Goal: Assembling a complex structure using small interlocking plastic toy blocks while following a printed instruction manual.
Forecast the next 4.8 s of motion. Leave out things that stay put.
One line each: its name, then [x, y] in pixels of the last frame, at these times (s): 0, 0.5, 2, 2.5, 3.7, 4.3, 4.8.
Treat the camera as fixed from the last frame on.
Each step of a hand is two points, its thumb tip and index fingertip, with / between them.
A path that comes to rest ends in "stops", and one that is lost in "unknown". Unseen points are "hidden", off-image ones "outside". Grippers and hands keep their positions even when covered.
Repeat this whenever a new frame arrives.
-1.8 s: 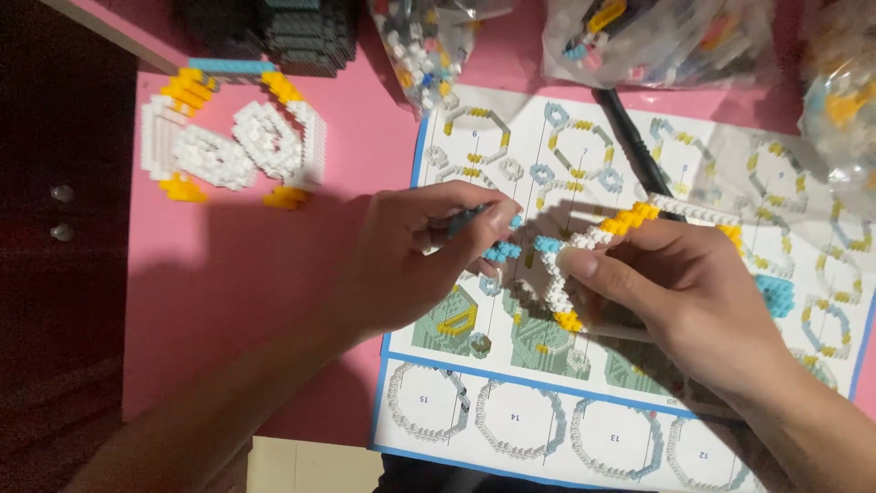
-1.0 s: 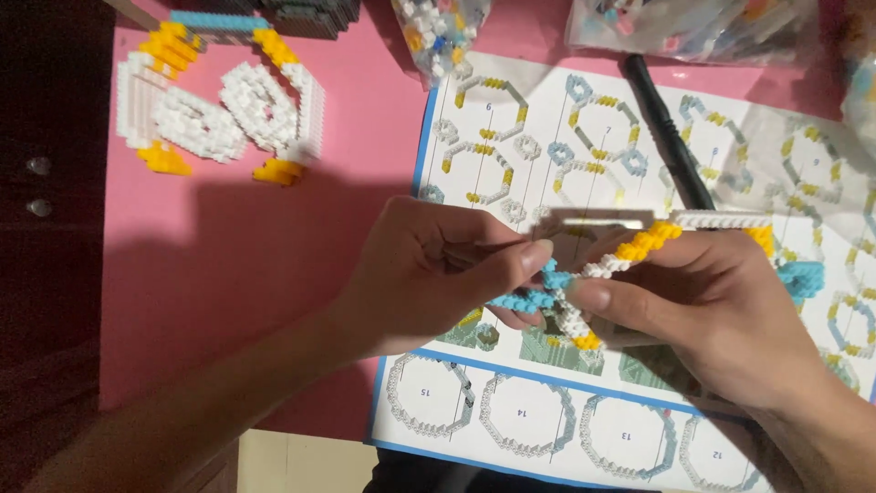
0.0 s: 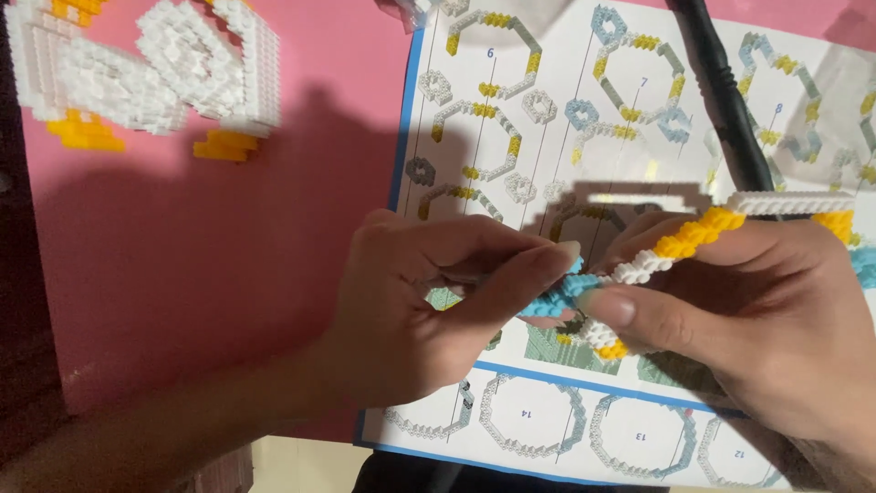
white and yellow block ring: [719, 274] [721, 275] [737, 247] [727, 217] [587, 213] [588, 228] [589, 210]
small light blue block loop: [556, 290] [556, 290] [549, 267] [544, 294] [633, 411] [641, 430] [658, 425]
left hand: [558, 275]/[564, 273] [556, 275]/[564, 268] [553, 236]/[559, 255] [545, 289]/[562, 278] [641, 402]/[631, 353] [669, 453]/[670, 401] [665, 436]/[655, 423]
right hand: [596, 303]/[608, 283] [595, 304]/[610, 287] [611, 314]/[599, 255] [661, 353]/[659, 314] [652, 402]/[646, 398] [670, 413]/[658, 395] [687, 415]/[676, 395]

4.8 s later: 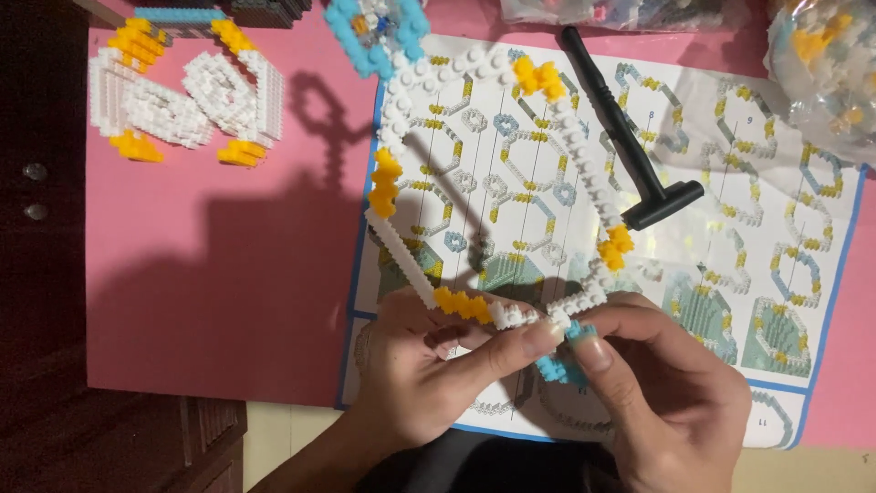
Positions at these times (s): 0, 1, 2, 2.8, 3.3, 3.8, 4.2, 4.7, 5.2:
white and yellow block ring: [495, 192] [489, 173] [510, 162] [518, 161] [515, 157] [504, 157] [508, 150] [510, 156] [497, 148]
small light blue block loop: [564, 356] [559, 343] [550, 340] [563, 347] [560, 344] [553, 335] [556, 336] stops
left hand: [547, 340]/[544, 336] [539, 313]/[547, 309] [540, 283]/[549, 277] [550, 284]/[564, 282] [546, 284]/[560, 279] [540, 283]/[548, 272] [543, 288]/[553, 274] [549, 292]/[562, 293] [542, 291]/[558, 282]
right hand: [582, 344]/[577, 333] [569, 334]/[574, 319] [573, 318]/[565, 325] [583, 313]/[565, 333] [577, 313]/[565, 329] [570, 308]/[563, 318] [574, 318]/[565, 310] [572, 310]/[558, 307] [569, 307]/[560, 301]

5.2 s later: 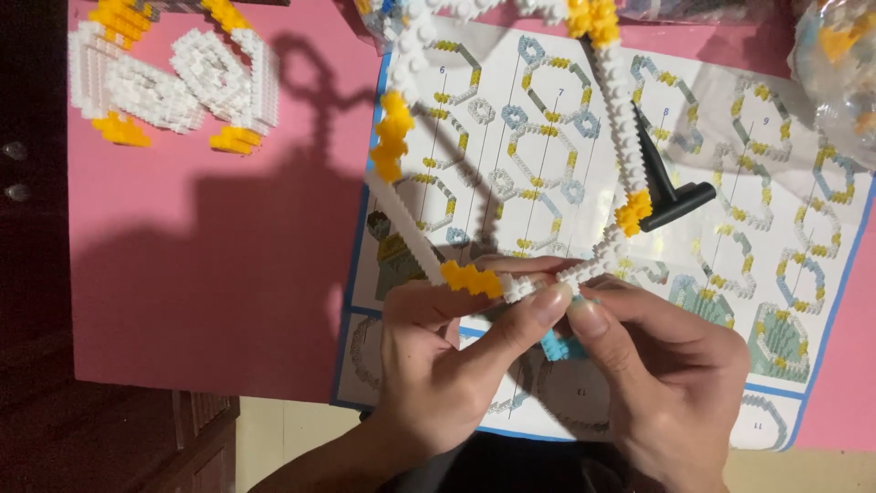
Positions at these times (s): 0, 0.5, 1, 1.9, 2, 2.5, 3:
white and yellow block ring: [509, 144] [519, 136] [532, 146] [541, 182] [539, 186] [548, 193] [542, 192]
small light blue block loop: [565, 336] [568, 335] [568, 354] [609, 299] [606, 299] stops
left hand: [554, 298]/[569, 288] [549, 302]/[550, 323] [559, 318]/[560, 347] [526, 386]/[534, 357] [547, 405]/[525, 331] [570, 388]/[635, 247] [576, 373]/[637, 258]
right hand: [576, 310]/[566, 303] [584, 313]/[580, 293] [581, 322]/[575, 314] [604, 308]/[639, 327] [606, 314]/[636, 303] [581, 337]/[599, 316] [576, 320]/[591, 309]

